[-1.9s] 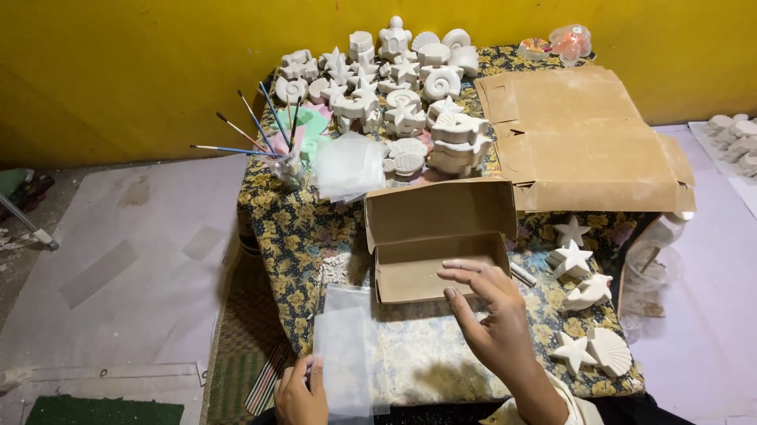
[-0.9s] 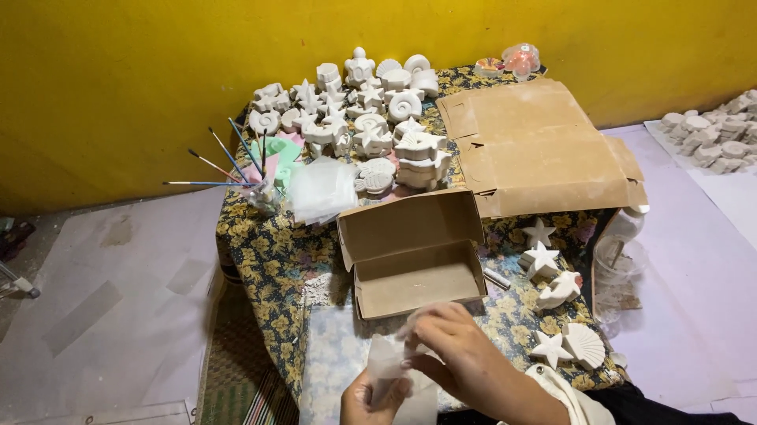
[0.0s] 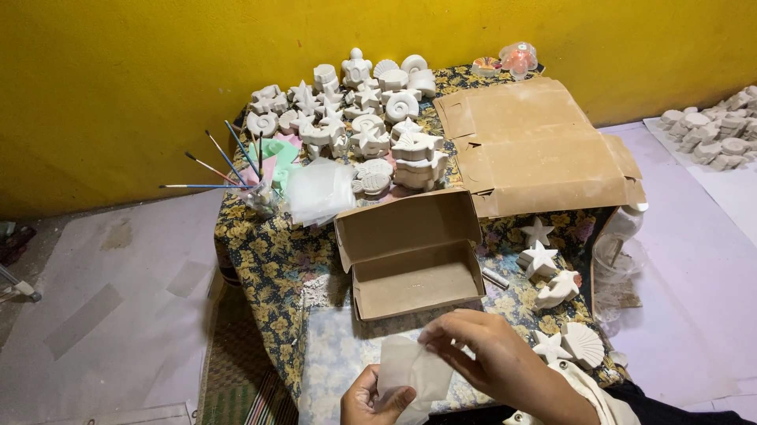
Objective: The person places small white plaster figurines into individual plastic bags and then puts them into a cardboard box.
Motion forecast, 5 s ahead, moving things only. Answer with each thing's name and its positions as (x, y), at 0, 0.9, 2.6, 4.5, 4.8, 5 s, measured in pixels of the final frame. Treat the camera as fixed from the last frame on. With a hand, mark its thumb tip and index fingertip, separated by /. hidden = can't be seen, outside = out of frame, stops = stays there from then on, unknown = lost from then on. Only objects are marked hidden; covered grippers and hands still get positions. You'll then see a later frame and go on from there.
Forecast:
translucent plastic bag: (413, 375) (416, 385) hidden hidden (419, 399) (429, 404)
white plaster spiral shell: (401, 106) (401, 106) (401, 106) (422, 276) (432, 355) (455, 395)
right hand: (431, 353)/(426, 343) (430, 398)/(442, 397) (430, 120)/(430, 107) (431, 276)/(417, 254) (452, 373)/(436, 342) (457, 410)/(441, 378)

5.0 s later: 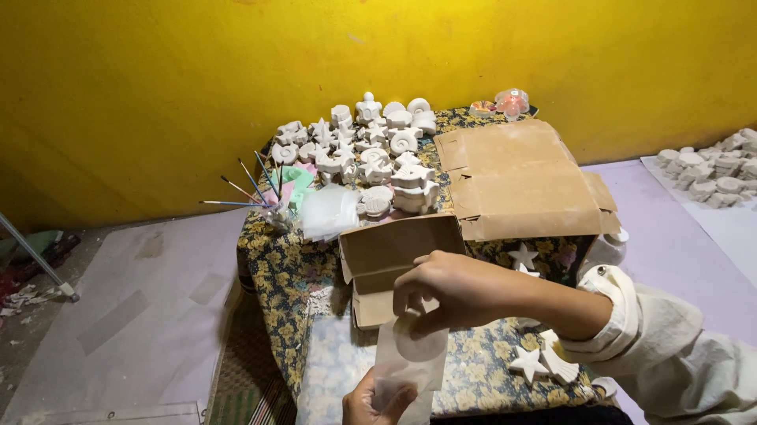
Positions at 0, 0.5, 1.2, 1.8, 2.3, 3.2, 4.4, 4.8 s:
translucent plastic bag: (409, 368) (423, 387) (404, 359) (421, 353) (419, 354) (416, 310) (411, 322) (426, 330)
white plaster spiral shell: (420, 336) (412, 361) (399, 334) (423, 346) (424, 361) (416, 347) (422, 348) (435, 346)
left hand: (417, 389)/(405, 372) (413, 378)/(410, 364) (404, 352)/(394, 340) (411, 327)/(408, 333) (415, 316)/(409, 320) (424, 374)/(415, 357) (418, 355)/(412, 339) (423, 345)/(421, 342)
right hand: (416, 336)/(405, 315) (388, 357)/(389, 350) (415, 370)/(407, 344) (425, 366)/(420, 346) (427, 377)/(424, 363) (430, 354)/(420, 339) (420, 331)/(419, 334) (441, 324)/(430, 335)

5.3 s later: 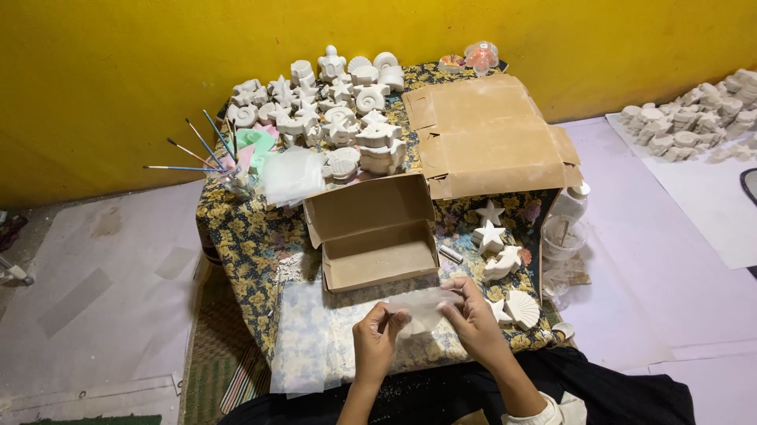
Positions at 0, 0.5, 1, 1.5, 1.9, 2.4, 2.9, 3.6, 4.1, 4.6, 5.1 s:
left hand: (407, 315)/(406, 323) (407, 311)/(403, 318) (397, 303)/(396, 302) (394, 305)/(398, 298) (397, 310)/(392, 301) (395, 305)/(391, 301) (396, 304)/(396, 298) (401, 312)/(395, 299) (396, 309)/(390, 308) (391, 305)/(389, 301) (399, 316)/(395, 310)
right hand: (438, 306)/(438, 291) (441, 302)/(440, 309) (442, 296)/(438, 288) (443, 299)/(434, 287) (438, 304)/(434, 292) (439, 302)/(437, 295) (443, 301)/(430, 291) (442, 298)/(429, 290) (432, 303)/(430, 295) (440, 303)/(429, 292) (433, 305)/(432, 301)

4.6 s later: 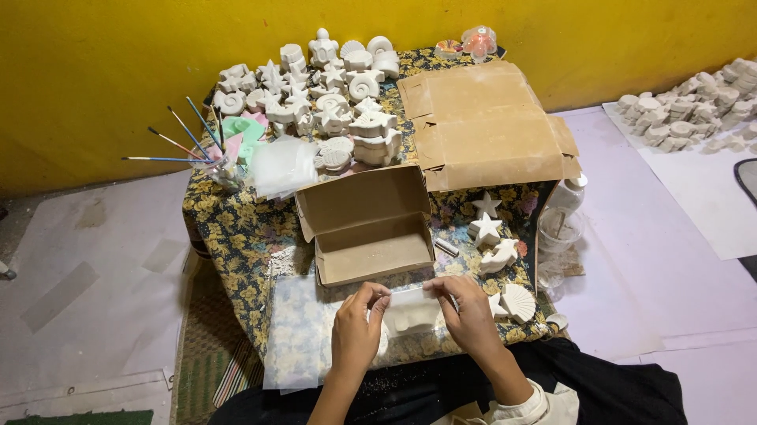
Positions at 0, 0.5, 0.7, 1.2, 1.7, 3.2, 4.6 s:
translucent plastic bag: (410, 311) (411, 314) (412, 312) (408, 309) (409, 312) (405, 314) (394, 247)
white plaster spiral shell: (412, 316) (412, 317) (413, 314) (408, 314) (410, 315) (406, 317) (398, 249)
left hand: (387, 299)/(385, 295) (395, 310)/(391, 303) (393, 302)/(389, 301) (390, 298)/(385, 290) (385, 304)/(392, 297) (393, 314)/(389, 301) (381, 238)/(379, 234)
right hand: (436, 297)/(425, 286) (429, 299)/(428, 295) (429, 296)/(428, 290) (422, 312)/(423, 287) (435, 297)/(423, 290) (424, 308)/(420, 294) (416, 229)/(412, 229)

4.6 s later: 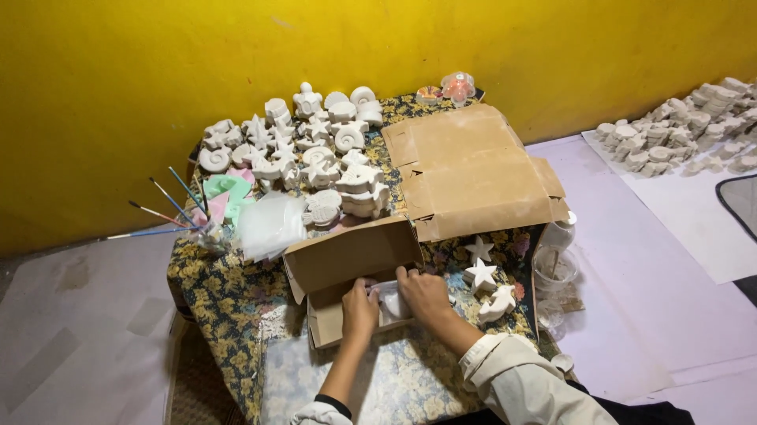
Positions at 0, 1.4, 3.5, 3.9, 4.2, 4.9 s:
translucent plastic bag: (272, 224) (272, 224) (269, 201) (332, 337) (334, 330) (365, 353)
left hand: (376, 291)/(374, 287) (386, 305)/(377, 288) (252, 386)/(235, 371) (318, 333)/(324, 330) (314, 329)/(320, 331) (317, 362)/(315, 366)
right hand: (413, 280)/(408, 280) (407, 294)/(406, 271) (303, 198)/(301, 208) (348, 293)/(342, 308) (356, 350)/(353, 287) (410, 326)/(414, 327)

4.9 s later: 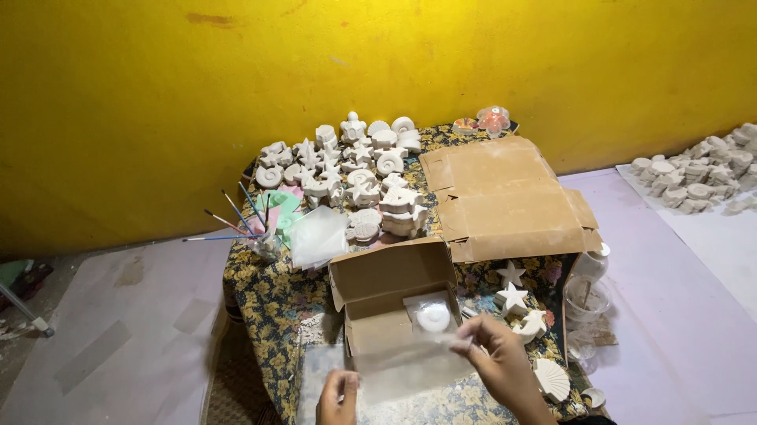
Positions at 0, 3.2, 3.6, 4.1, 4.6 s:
translucent plastic bag: (405, 368) (392, 376) (396, 381) (400, 390) (402, 398)
white plaster starfish: (362, 191) (371, 325) (387, 347) (385, 364) (381, 368)
left hand: (355, 374)/(352, 379) (396, 392)/(383, 364) (400, 392)/(391, 365) (393, 385)/(385, 361) (393, 378)/(391, 361)
right hand: (453, 345)/(457, 346) (384, 326)/(370, 315) (406, 342)/(386, 342) (390, 351)/(385, 341) (381, 371)/(386, 359)

